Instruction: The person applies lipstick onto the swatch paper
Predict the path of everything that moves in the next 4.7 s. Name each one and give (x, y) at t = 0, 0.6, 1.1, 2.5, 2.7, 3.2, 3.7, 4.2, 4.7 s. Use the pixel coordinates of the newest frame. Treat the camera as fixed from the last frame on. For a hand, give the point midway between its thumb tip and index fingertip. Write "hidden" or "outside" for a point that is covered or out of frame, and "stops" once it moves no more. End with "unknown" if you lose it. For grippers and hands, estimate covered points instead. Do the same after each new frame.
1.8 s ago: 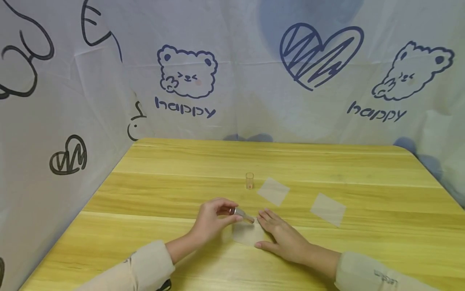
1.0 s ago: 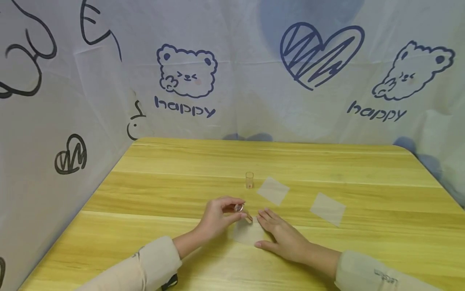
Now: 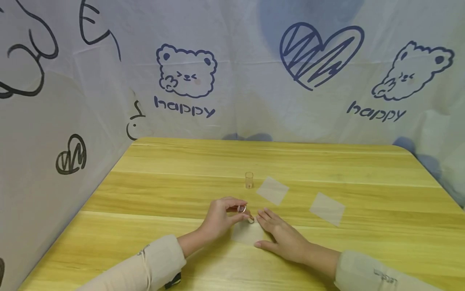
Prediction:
open lipstick tube: (246, 213) (245, 213) (246, 213) (244, 217) (243, 217) (241, 219) (239, 221) (237, 223) (235, 224)
left hand: (245, 207) (246, 207) (247, 208) (245, 213) (243, 213) (242, 216) (241, 217) (238, 219) (236, 219)

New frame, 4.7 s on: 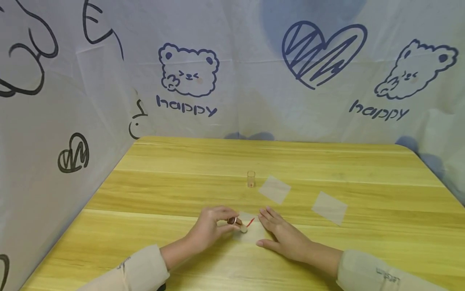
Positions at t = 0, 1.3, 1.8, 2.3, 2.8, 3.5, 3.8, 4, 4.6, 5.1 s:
open lipstick tube: (237, 222) (233, 227) (231, 229) (230, 224) (233, 219) (238, 210) (241, 204) (244, 200) (254, 191) (263, 187)
left hand: (238, 218) (234, 224) (233, 226) (230, 220) (232, 214) (237, 206) (240, 201) (243, 196) (254, 187) (263, 185)

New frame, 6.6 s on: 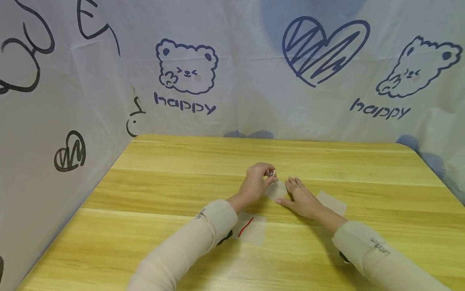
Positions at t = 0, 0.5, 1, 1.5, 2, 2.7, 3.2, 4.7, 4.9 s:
open lipstick tube: (272, 175) (271, 174) (270, 175) (271, 176) (271, 177) (271, 178) (271, 179) (275, 183) (275, 183)
left hand: (273, 173) (272, 173) (270, 173) (272, 176) (272, 176) (272, 179) (272, 179) (275, 184) (275, 185)

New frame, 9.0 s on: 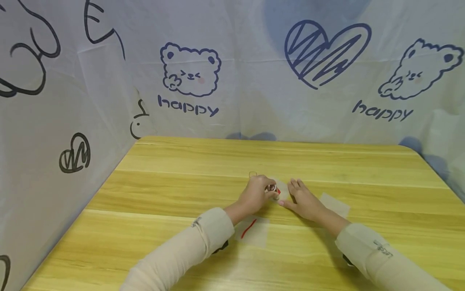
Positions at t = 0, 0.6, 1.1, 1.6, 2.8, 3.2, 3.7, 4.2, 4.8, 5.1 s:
open lipstick tube: (272, 190) (271, 189) (271, 180) (266, 174) (293, 184) (302, 190) (309, 189) (316, 190) (325, 189) (326, 190)
left hand: (274, 188) (274, 188) (273, 180) (267, 170) (292, 179) (300, 184) (308, 185) (315, 187) (324, 189) (326, 191)
right hand: (280, 190) (280, 190) (280, 190) (281, 189) (317, 195) (324, 202) (334, 206) (338, 209) stops

